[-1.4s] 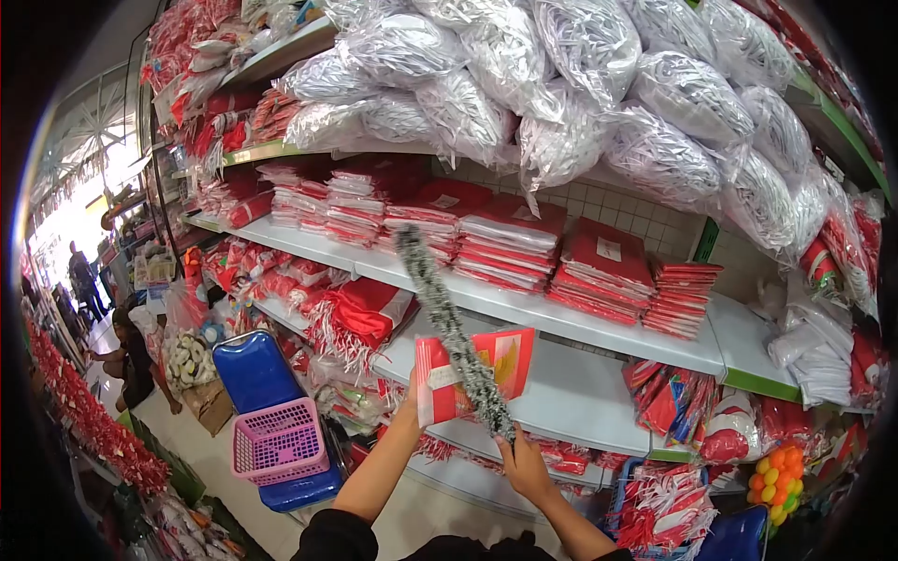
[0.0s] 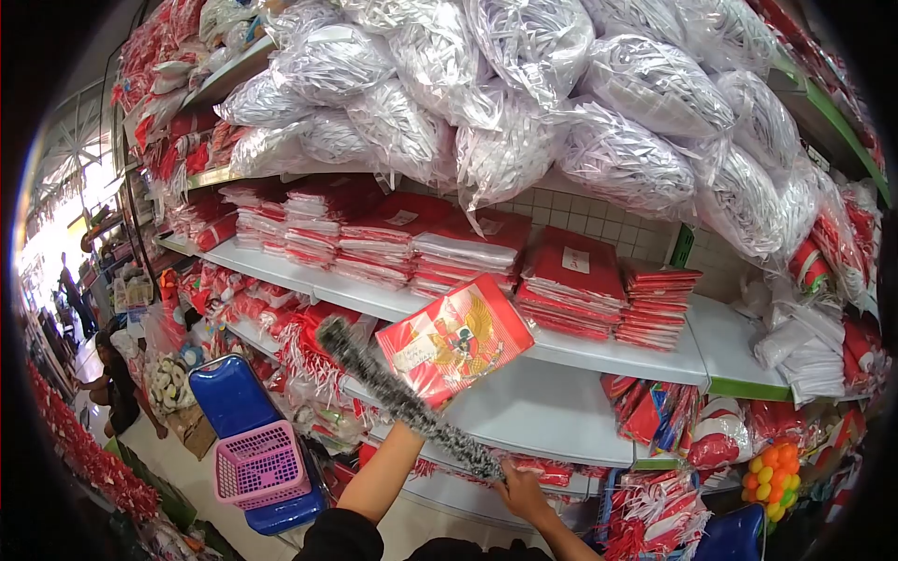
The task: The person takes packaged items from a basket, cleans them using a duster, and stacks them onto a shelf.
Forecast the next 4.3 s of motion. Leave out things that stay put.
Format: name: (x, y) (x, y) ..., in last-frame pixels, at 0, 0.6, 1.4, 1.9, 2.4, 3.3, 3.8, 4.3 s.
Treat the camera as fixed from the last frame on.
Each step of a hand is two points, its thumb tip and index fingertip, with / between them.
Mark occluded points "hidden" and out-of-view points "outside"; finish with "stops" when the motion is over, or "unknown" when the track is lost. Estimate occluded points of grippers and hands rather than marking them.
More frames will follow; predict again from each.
grey fluffy duster: (413, 405) (547, 350) (584, 366) (697, 347) (641, 346) (622, 378) (567, 434) (705, 381)
red packet with gold eagle emblem: hidden (468, 355) (587, 363) (610, 422) (604, 455) (559, 431) (613, 402) (656, 420)
right hand: (497, 475)/(505, 470) (524, 463)/(527, 462) (597, 470)/(606, 463) (657, 441)/(653, 428) (609, 447)/(617, 432) (614, 481)/(628, 479) (604, 519)/(616, 511) (704, 474)/(714, 467)

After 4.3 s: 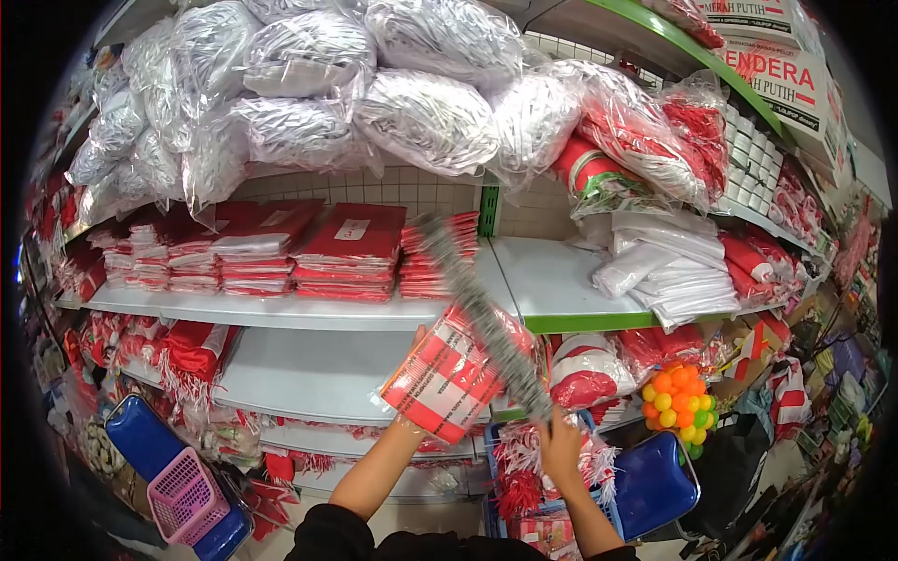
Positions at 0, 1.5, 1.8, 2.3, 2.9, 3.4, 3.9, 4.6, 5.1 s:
grey fluffy duster: (488, 323) (471, 233) stops
red packet with gold eagle emblem: (455, 370) (479, 282) (529, 235) (432, 230) (429, 228) (442, 226) stops
left hand: (423, 336)/(461, 330) (412, 252)/(422, 237) (453, 256)/(441, 217) (449, 280)/(438, 237) (446, 285)/(438, 244) (459, 299)/(460, 260) (560, 515)/(581, 493) (505, 556)/(514, 534) (539, 535)/(533, 534)
right hand: (534, 422)/(549, 411) (542, 267)/(545, 248) (541, 250)/(539, 219) (445, 228)/(434, 217) (442, 240)/(431, 219) (499, 332)/(494, 305) (586, 534)/(593, 524) outside/(518, 553) (557, 554)/(559, 542)

